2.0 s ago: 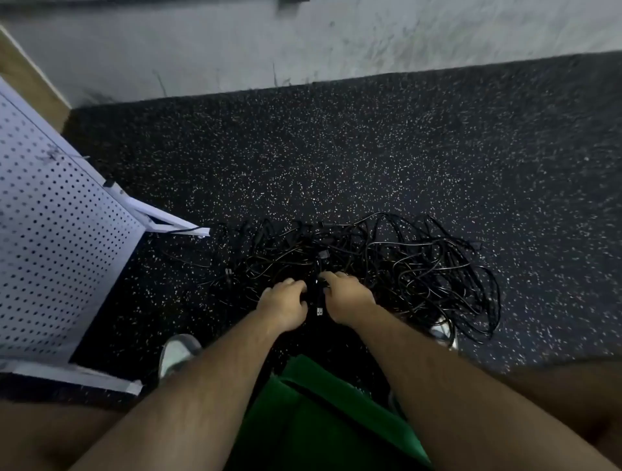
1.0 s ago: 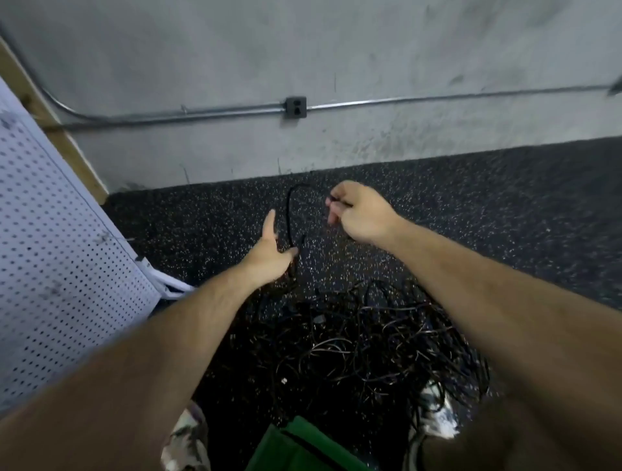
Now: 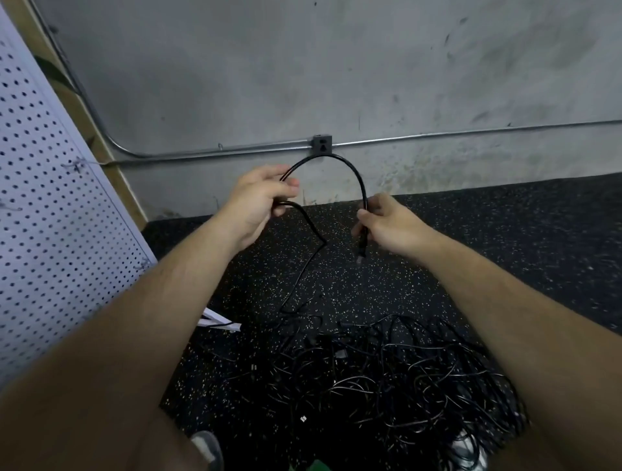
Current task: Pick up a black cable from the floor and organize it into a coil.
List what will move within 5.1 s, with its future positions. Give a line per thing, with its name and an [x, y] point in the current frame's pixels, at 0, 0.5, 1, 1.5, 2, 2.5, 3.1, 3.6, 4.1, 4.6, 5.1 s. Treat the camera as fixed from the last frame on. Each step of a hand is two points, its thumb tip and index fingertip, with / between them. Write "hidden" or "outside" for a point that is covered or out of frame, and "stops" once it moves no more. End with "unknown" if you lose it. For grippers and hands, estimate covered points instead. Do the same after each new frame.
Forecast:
black power cable: [292, 189] [297, 214] [350, 150] [329, 216] [331, 194] [370, 134] [323, 202] [355, 137] [324, 216] [319, 206] [284, 160]
left hand: [293, 194]/[290, 171] [293, 182]/[305, 155] [316, 295]/[312, 252] [295, 207]/[299, 209] [292, 182]/[290, 176] [299, 227]/[267, 227] [295, 187]/[310, 192] [304, 218]/[303, 222] [266, 229]/[278, 236] [331, 207]/[341, 202] [269, 164]/[287, 164]
right hand: [359, 208]/[359, 209] [310, 259]/[305, 243] [345, 152]/[335, 168] [326, 220]/[338, 224] [318, 211]/[319, 231] [351, 148]/[347, 176] [312, 236]/[318, 241] [329, 165]/[325, 179] [344, 192]/[343, 200] [316, 187]/[314, 182] [294, 238]/[294, 221]

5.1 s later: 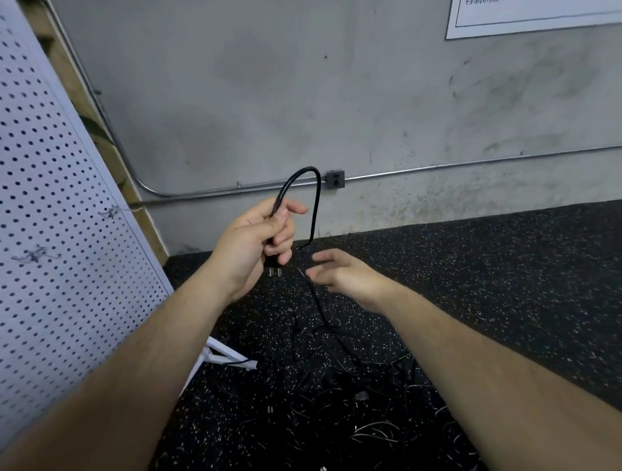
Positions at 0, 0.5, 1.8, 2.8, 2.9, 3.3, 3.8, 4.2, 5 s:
black power cable: [301, 209] [276, 225] [313, 243] [287, 223] [282, 222] [278, 222] [305, 252] [312, 235] [334, 246]
left hand: [287, 213]/[304, 213] [272, 223]/[290, 218] [286, 249]/[300, 251] [285, 236]/[282, 228] [278, 234]/[276, 226] [273, 237]/[272, 237] [302, 246]/[315, 241] [305, 231]/[313, 250] [334, 244]/[326, 273]
right hand: [311, 279]/[311, 261] [298, 284]/[299, 293] [343, 227]/[333, 224] [328, 324]/[306, 307] [316, 317]/[309, 320] [337, 283]/[339, 287] [320, 274]/[323, 274] [344, 234]/[358, 248] [336, 200]/[340, 225]

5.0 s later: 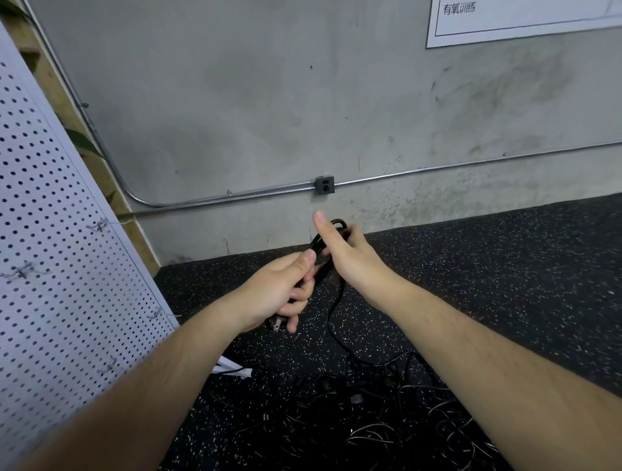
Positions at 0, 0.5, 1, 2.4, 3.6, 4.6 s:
black power cable: [319, 253] [323, 257] [281, 218] [278, 233] [318, 272] [285, 219]
left hand: [318, 251]/[312, 278] [327, 264]/[323, 282] [270, 218]/[276, 232] [240, 200]/[271, 228] [320, 258]/[309, 283] [270, 212]/[274, 238]
right hand: [319, 208]/[325, 232] [318, 216]/[331, 220] [285, 298]/[291, 283] [336, 232]/[327, 249] [328, 221]/[328, 216] [304, 262]/[290, 271]

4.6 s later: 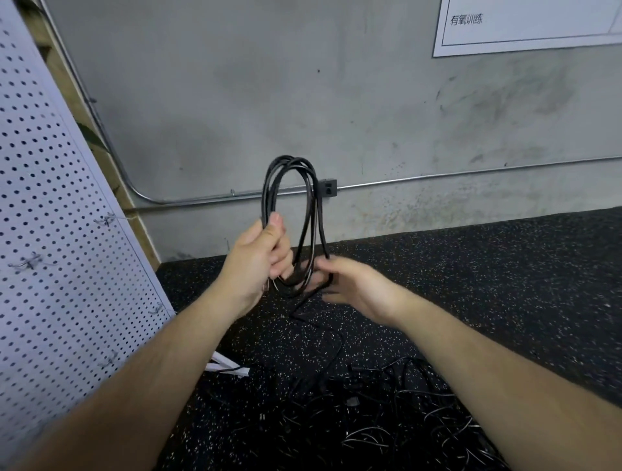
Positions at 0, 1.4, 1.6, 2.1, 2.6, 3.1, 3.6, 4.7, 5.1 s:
black power cable: [294, 221] [268, 224] [283, 226] [321, 247] [319, 256] [280, 226] [275, 224] [297, 231] [314, 310]
left hand: [281, 214]/[283, 239] [257, 207]/[271, 223] [277, 209]/[288, 226] [303, 220]/[308, 247] [305, 237]/[320, 248] [256, 209]/[268, 217] [251, 208]/[267, 216] [291, 218]/[305, 234] [338, 284]/[334, 295]
right hand: [312, 264]/[297, 272] [340, 239]/[344, 257] [331, 238]/[324, 250] [341, 216]/[339, 207] [342, 209]/[328, 218] [324, 281]/[321, 287] [324, 296]/[304, 275] [289, 262]/[305, 271] [325, 291]/[323, 275]

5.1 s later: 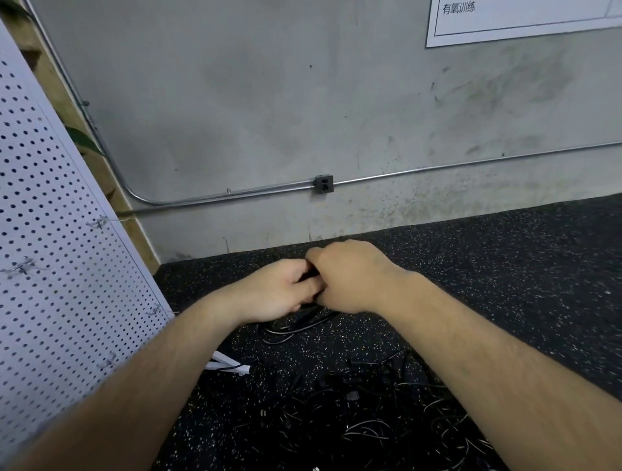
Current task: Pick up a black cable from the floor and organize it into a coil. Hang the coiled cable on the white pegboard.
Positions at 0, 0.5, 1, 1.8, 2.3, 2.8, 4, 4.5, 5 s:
black power cable: [303, 306] [323, 278] [304, 244] [307, 255] [301, 259] [305, 258] outside outside outside
left hand: [326, 279]/[322, 290] [324, 264]/[312, 254] [298, 209]/[301, 222] [292, 223]/[299, 230] [292, 222]/[300, 237] [303, 233]/[308, 240] unknown
right hand: [314, 286]/[312, 271] [319, 275]/[334, 272] [306, 245]/[305, 245] [309, 220]/[305, 222] [304, 225]/[305, 248] [308, 228]/[302, 245] unknown

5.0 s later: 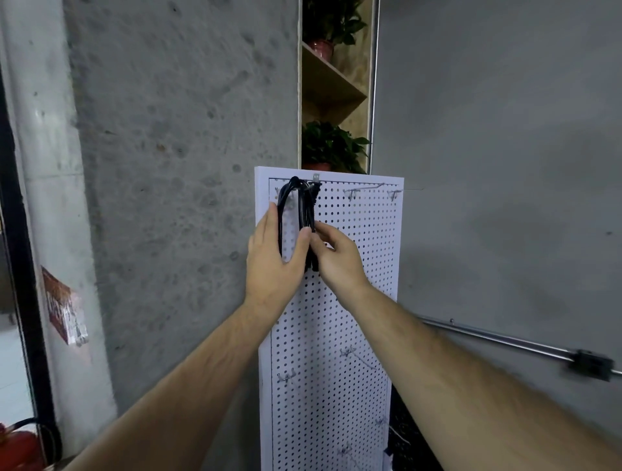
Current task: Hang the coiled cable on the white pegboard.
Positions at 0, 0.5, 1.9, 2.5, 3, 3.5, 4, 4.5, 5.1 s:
black power cable: [301, 221] [307, 222] [301, 213] [306, 193] [307, 192] [305, 199] [301, 198] [295, 200] [297, 205]
left hand: [305, 226]/[277, 201] [300, 223]/[287, 194] [280, 189]/[293, 172] [287, 154]/[307, 151] [290, 158]/[306, 149] [290, 165]/[308, 140] [289, 161]/[305, 132] [290, 164]/[298, 136] [293, 174]/[296, 148]
right hand: [314, 234]/[310, 223] [327, 215]/[318, 208] [322, 171]/[310, 154] [331, 145]/[314, 145] [324, 140]/[326, 145] [322, 150]/[322, 149] [317, 156]/[312, 152] [298, 153]/[303, 132] [302, 167]/[296, 151]

